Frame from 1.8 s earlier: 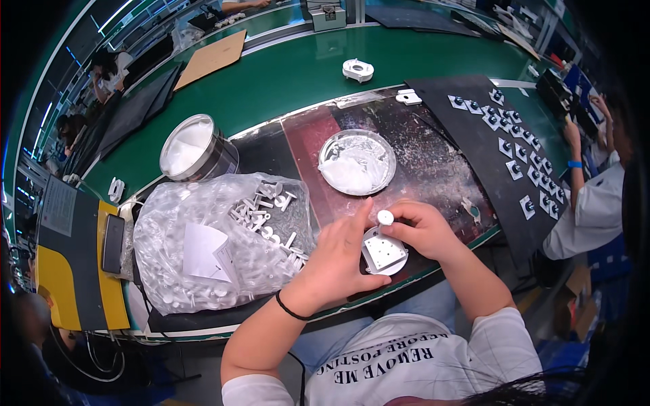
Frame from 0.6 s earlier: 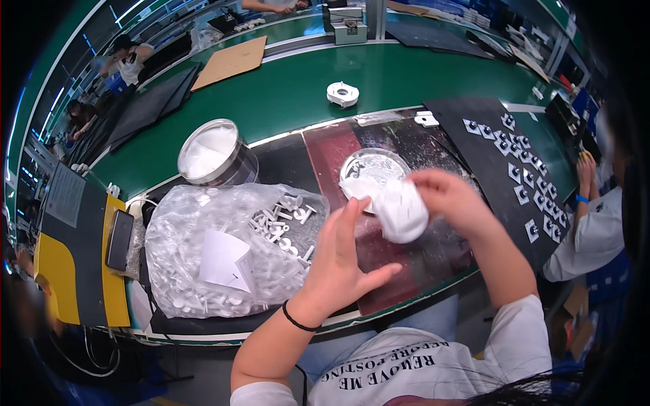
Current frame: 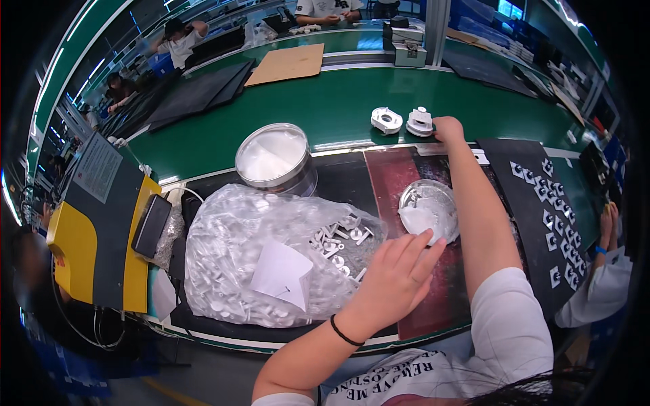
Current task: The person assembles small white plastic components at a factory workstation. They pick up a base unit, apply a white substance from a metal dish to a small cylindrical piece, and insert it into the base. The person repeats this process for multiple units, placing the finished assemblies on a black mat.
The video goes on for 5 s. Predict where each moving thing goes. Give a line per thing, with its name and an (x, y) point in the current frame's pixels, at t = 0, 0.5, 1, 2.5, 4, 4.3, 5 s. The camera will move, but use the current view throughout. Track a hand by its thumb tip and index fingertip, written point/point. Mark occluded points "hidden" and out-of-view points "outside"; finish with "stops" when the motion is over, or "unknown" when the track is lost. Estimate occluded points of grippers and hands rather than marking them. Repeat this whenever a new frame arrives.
white plastic base with square plate: (419, 125) (263, 166) stops
white plastic base with round hole: (386, 120) (361, 118) (430, 287) (421, 299) (431, 298) (433, 298) (438, 301)
square white plate with black lens: (556, 276) (556, 276) (556, 276) (551, 268) (535, 281) (493, 295) (444, 299)
left hand: (425, 277)/(442, 240) (420, 270)/(427, 231) (444, 314)/(444, 255) (426, 327)/(439, 267) (428, 325)/(440, 265) stops
right hand: (433, 120)/(431, 119) (362, 135)/(365, 121) (467, 291)/(453, 274) (534, 293)/(544, 275) (533, 289)/(535, 284) (491, 295)/(492, 281) (440, 290)/(443, 287)

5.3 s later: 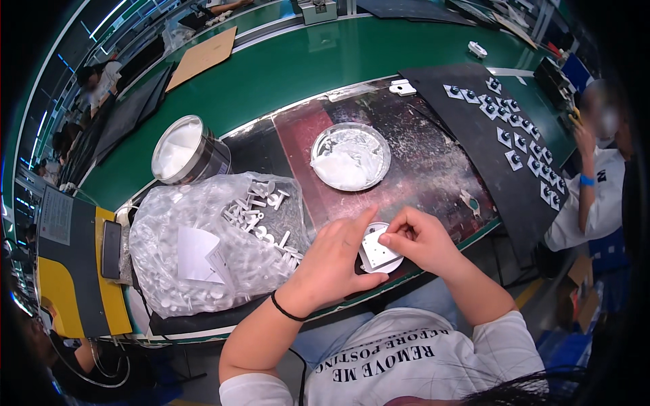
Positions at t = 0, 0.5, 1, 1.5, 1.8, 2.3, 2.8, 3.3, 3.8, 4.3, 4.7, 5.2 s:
white round-headed plastic pin: hidden hidden (280, 180) (332, 191) (342, 118) (344, 122) (366, 170) (383, 210) (378, 222) (380, 222) (378, 227) (372, 231)
left hand: (380, 276)/(373, 206) (281, 213)/(281, 201) (281, 196)/(275, 192) (334, 213)/(327, 202) (335, 217)/(336, 198) (336, 222)/(337, 202) (333, 221)/(331, 202) (385, 283)/(360, 192) (381, 275)/(364, 192) stops
right hand: (384, 238)/(391, 235) (427, 199)/(428, 210) (390, 211)/(390, 203) (340, 206)/(331, 189) (363, 133)/(364, 123) (361, 139)/(360, 135) (360, 138)/(360, 135) (385, 224)/(377, 211) (382, 231)/(378, 217) (383, 230)/(378, 218) (396, 227)/(385, 218) (416, 224)/(402, 218)

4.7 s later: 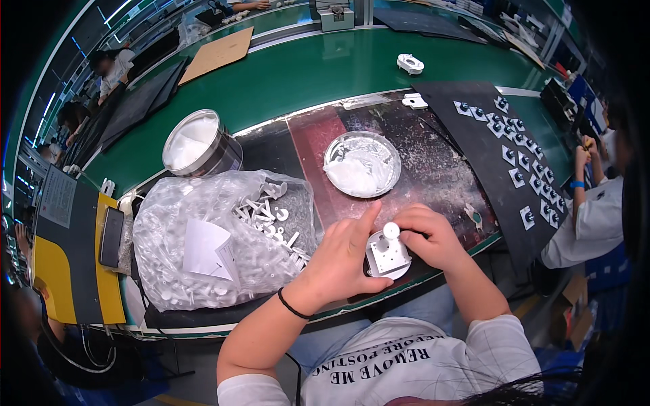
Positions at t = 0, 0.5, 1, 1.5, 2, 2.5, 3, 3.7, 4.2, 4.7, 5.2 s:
white plastic base with round hole: (388, 257) (388, 256) (388, 247) (325, 196) (281, 78) (263, 90) stops
white plastic base with round hole: (410, 64) (410, 64) (410, 64) (410, 64) (410, 64) (321, 62) (369, 234) (403, 253) (398, 250) (393, 250) (389, 252)
square white plate with black lens: (389, 255) (389, 254) (389, 247) (324, 196) (279, 72) (262, 86) stops
square white plate with black lens: (527, 217) (527, 217) (527, 217) (527, 217) (527, 217) (527, 217) (527, 217) (527, 216) (502, 232) (480, 233) (391, 249)
white round-headed plastic pin: (391, 231) (384, 235) (382, 227) (305, 180) (276, 64) (267, 75) stops
left hand: (382, 279)/(377, 198) (383, 281)/(375, 197) (385, 276)/(369, 193) (357, 241)/(289, 166) (319, 204)/(300, 162) (322, 205)/(308, 166) (378, 264)/(355, 182) (379, 283)/(373, 206) (380, 279)/(374, 212) (385, 283)/(379, 208) (387, 278)/(377, 205)
right hand: (402, 235)/(392, 226) (421, 233)/(409, 226) (409, 238)/(398, 224) (365, 189)/(346, 177) (320, 81)/(321, 86) (346, 83)/(350, 67) (386, 223)/(362, 206) (514, 235)/(524, 221) (498, 251)/(503, 242) (483, 241)/(486, 224) (401, 258)/(391, 248)

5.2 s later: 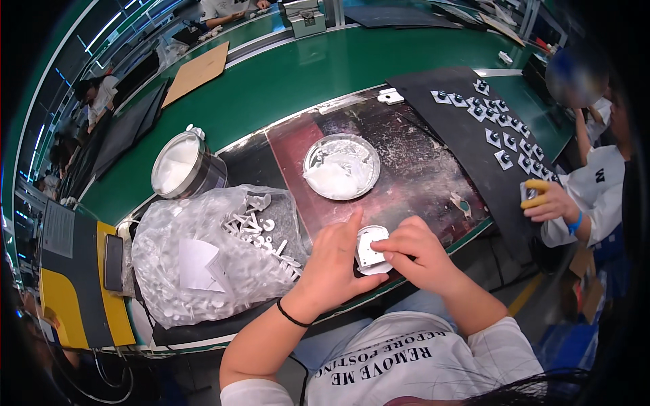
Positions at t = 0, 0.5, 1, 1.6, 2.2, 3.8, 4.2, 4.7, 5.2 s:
white round-headed plastic pin: hidden hidden hidden hidden hidden (294, 205) (349, 179) (365, 154) (365, 161)
left hand: (378, 276)/(357, 206) (380, 277)/(363, 209) (379, 278)/(362, 206) (379, 278)/(364, 207) (378, 280)/(363, 207) (287, 215)/(281, 202) (321, 228)/(318, 211) (326, 232)/(327, 218) (329, 234)/(331, 221)
right hand: (389, 255)/(377, 247) (388, 265)/(381, 250) (388, 270)/(382, 258) (391, 268)/(384, 259) (395, 266)/(383, 259) (307, 239)/(306, 221) (356, 190)/(352, 177) (368, 157)/(369, 152) (368, 162)/(371, 159)

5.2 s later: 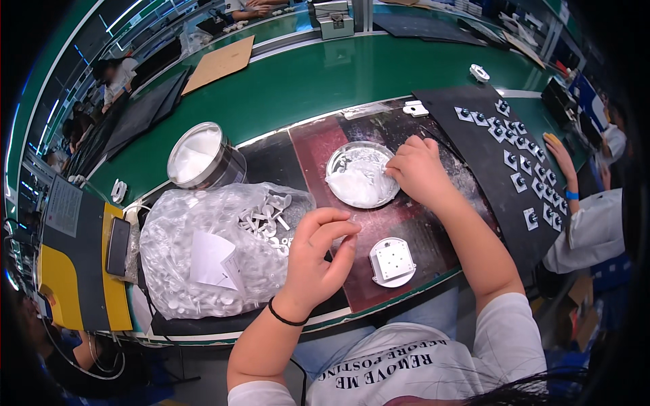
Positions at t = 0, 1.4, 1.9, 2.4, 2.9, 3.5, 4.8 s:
white plastic base with round hole: (392, 263) (394, 264) (395, 264) (396, 258) (359, 129) (259, 110) (259, 110)
white plastic base with round hole: (478, 73) (478, 73) (478, 73) (478, 73) (478, 73) (478, 73) (344, 93)
square white plate with black lens: (394, 261) (395, 262) (396, 263) (397, 258) (358, 124) (256, 106) (256, 106)
white round-headed plastic pin: (386, 171) (401, 236) (397, 239) (392, 238) (351, 105) (254, 97) (254, 97)
left hand: (350, 241)/(354, 228) (385, 289)/(374, 208) (385, 289)/(374, 208) (386, 286)/(368, 204) (354, 237)/(330, 185) (356, 237)/(348, 192) (361, 235)/(325, 186)
right hand: (390, 172)/(392, 169) (394, 247)/(390, 233) (392, 248)/(390, 236) (417, 256)/(407, 237) (377, 125)/(372, 123) (367, 81)/(363, 76) (368, 100)/(374, 75)

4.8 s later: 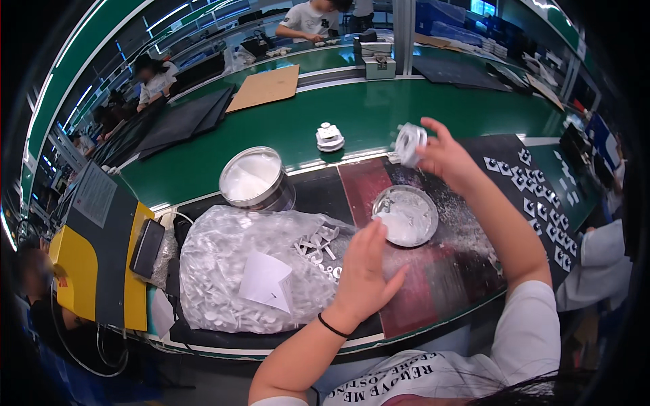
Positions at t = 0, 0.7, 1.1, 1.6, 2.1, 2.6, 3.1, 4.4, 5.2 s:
white plastic base with round hole: (410, 144) (426, 301) stops
square white plate with black lens: (545, 260) (545, 260) (543, 259) (527, 275) (523, 277) (521, 284) (427, 296) stops
left hand: (402, 268)/(382, 222) (418, 323)/(429, 273) (413, 325)/(428, 276) (412, 322)/(426, 275) (417, 323)/(426, 269) (420, 326)/(425, 263) (419, 321)/(426, 253) (411, 301)/(414, 249) (351, 239)/(360, 228)
right hand: (419, 149)/(423, 125) (517, 288)/(529, 268) (523, 283)/(536, 261) (515, 294)/(524, 281) (516, 293)/(525, 287) (522, 293)/(531, 274) (429, 289)/(425, 276) (448, 283)/(441, 276) (442, 282)/(438, 271)

